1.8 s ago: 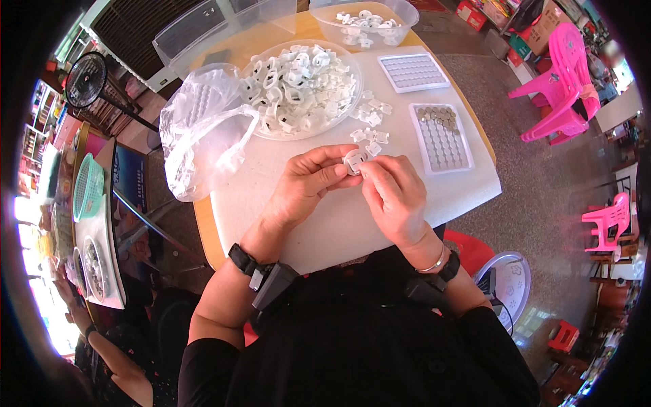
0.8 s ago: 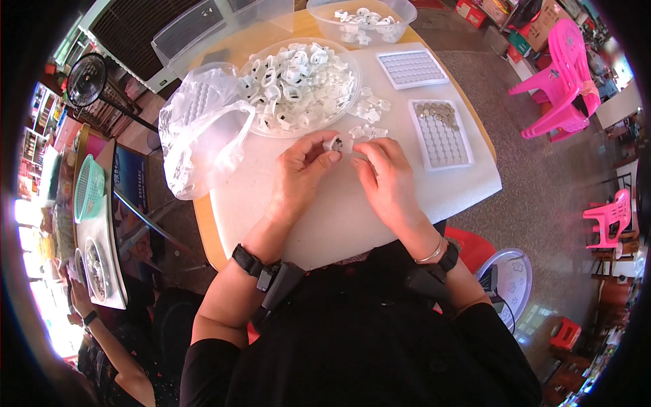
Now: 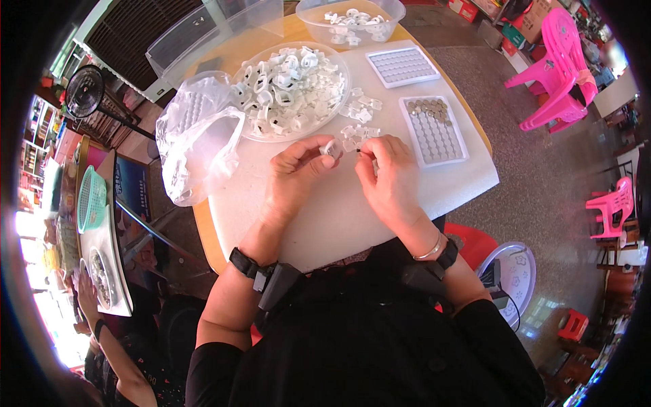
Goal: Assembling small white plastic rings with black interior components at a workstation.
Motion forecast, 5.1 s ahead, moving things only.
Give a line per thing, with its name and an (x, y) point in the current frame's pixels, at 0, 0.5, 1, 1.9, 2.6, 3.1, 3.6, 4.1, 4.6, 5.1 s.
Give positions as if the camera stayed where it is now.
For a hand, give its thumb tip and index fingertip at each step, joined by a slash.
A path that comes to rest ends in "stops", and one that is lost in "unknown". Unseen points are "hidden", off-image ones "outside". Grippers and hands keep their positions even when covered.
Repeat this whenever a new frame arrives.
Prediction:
white plastic ring housing: (332, 150) (321, 148) (317, 164) (313, 162) (320, 168) (307, 151) (330, 155) (331, 155) (344, 164) (354, 66)
small translucent plastic cover: hidden hidden (366, 151) (349, 160) (351, 164) (360, 177) stops
left hand: (332, 157)/(331, 139) (309, 150)/(320, 135) (325, 158)/(333, 154) (335, 158)/(339, 161) (344, 168)/(346, 169) (316, 151)/(323, 139) (333, 159)/(338, 140) (337, 164)/(338, 146) (352, 176)/(352, 153) (342, 171)/(347, 159)
right hand: (363, 156)/(367, 153) (356, 155)/(355, 149) (378, 145)/(372, 151) (357, 164)/(353, 165) (360, 166)/(357, 159) (375, 169)/(372, 160) (375, 149)/(373, 145) (378, 105)/(376, 99) (362, 156)/(358, 149) (371, 58)/(372, 56)

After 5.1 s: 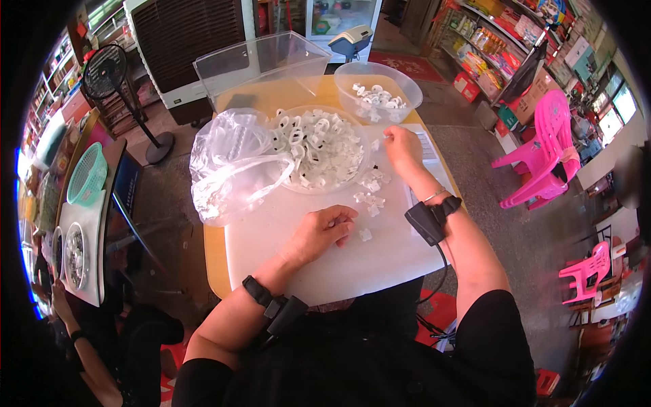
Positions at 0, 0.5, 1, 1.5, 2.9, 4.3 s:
white plastic ring housing: hidden hidden (345, 170) (354, 218) (346, 213) (347, 214)
left hand: (350, 227)/(354, 218) (349, 227)/(353, 220) (332, 199)/(341, 193) (346, 216)/(351, 211) (339, 213)/(348, 205) (340, 214)/(350, 209)
right hand: (386, 135)/(387, 133) (329, 134)/(328, 132) (358, 169)/(353, 167) (363, 212)/(361, 206) (371, 208)/(368, 211) (416, 190)/(415, 185)

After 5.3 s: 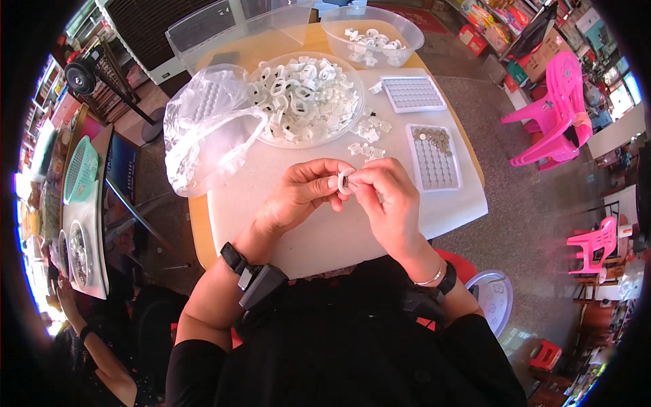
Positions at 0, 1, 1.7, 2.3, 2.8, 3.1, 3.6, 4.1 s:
white plastic ring housing: (345, 182) (341, 190) (343, 192) (347, 186) (349, 189) (349, 192) stops
left hand: (334, 178)/(351, 172) (328, 189)/(345, 181) (333, 189)/(348, 184) (334, 182)/(349, 176) (340, 187)/(354, 181) (340, 189)/(353, 183) (343, 198)/(353, 191) (338, 192)/(352, 184)
right hand: (361, 182)/(359, 177) (442, 145)/(439, 143) (441, 149)/(441, 149) (365, 192)/(363, 178) (364, 190)/(362, 183) (362, 189)/(361, 182) (361, 190)/(359, 187) (358, 192)/(357, 186)

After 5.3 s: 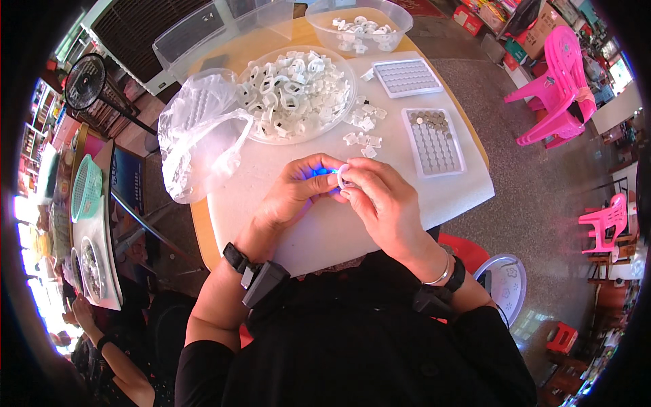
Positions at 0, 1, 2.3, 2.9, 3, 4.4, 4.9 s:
white plastic ring housing: (345, 177) (341, 171) (338, 184) (343, 172) (342, 172) (340, 162) (337, 161)
small translucent plastic cover: hidden hidden hidden hidden hidden (372, 173) (380, 187)
left hand: (334, 176)/(346, 169) (329, 169)/(343, 164) (325, 167)/(344, 169) (327, 167)/(346, 162) (326, 167)/(345, 163) (325, 160)/(342, 152) (323, 158)/(339, 151)
right hand: (352, 189)/(350, 172) (345, 187)/(348, 171) (355, 169)/(350, 166) (357, 167)/(356, 171) (356, 168)/(355, 171) (382, 179)/(377, 181) (396, 188)/(399, 188)

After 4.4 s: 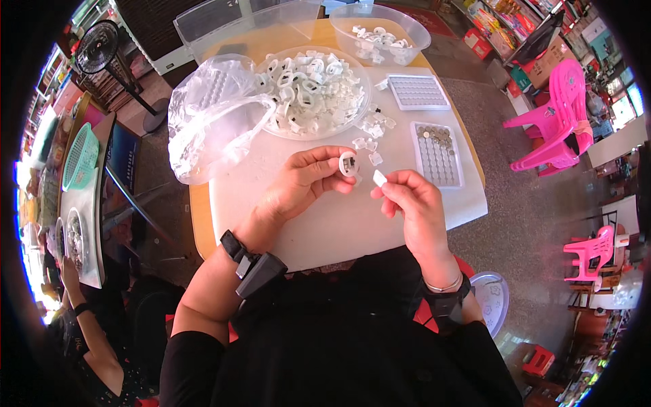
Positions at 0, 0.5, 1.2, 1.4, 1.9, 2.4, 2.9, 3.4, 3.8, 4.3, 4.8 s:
white plastic ring housing: (349, 164) (346, 162) (351, 168) (352, 172) (354, 176) (354, 172) (352, 174) (351, 171) (350, 178) (377, 123) hidden
small translucent plastic cover: (379, 178) (382, 192) (377, 179) (357, 171) (356, 175) (354, 172) (352, 173) (351, 170) (350, 177) (377, 123) hidden
left hand: (335, 160)/(351, 155) (333, 157)/(348, 153) (336, 163)/(352, 158) (339, 167)/(356, 162) (341, 170)/(357, 163) (340, 165)/(351, 162) (347, 176)/(354, 166) (346, 175)/(350, 169) (345, 180)/(346, 178) (343, 165)/(349, 164) (356, 177)/(359, 174)
right hand: (388, 185)/(383, 186) (398, 196)/(401, 196) (388, 190)/(387, 182) (368, 186)/(369, 175) (366, 190)/(365, 176) (360, 180)/(363, 168) (359, 179)/(362, 174) (360, 176)/(363, 174) (363, 179)/(362, 177) (389, 121)/(386, 119) (360, 38)/(358, 36)

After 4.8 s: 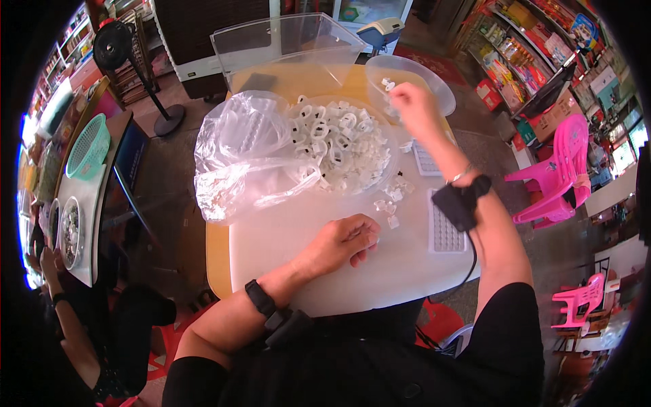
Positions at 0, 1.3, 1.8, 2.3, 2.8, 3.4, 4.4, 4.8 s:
white plastic ring housing: hidden (379, 246) (372, 237) (371, 243) (372, 237) (374, 248) (365, 234) (362, 231)
silver button battery: hidden hidden hidden hidden (390, 238) (376, 249) (365, 235) (364, 232)
left hand: (374, 237)/(377, 234) (369, 235)/(388, 229) (361, 232)/(374, 228) (362, 239)/(371, 232) (359, 228)/(376, 225) (368, 247)/(382, 237) (353, 231)/(369, 224) (351, 227)/(367, 218)
right hand: (394, 98)/(391, 95) (395, 243)/(393, 231) (397, 241)/(395, 238) (462, 213)/(462, 211) (398, 242)/(399, 235) (385, 249)/(388, 245) (459, 207)/(458, 205) (454, 210)/(452, 206)

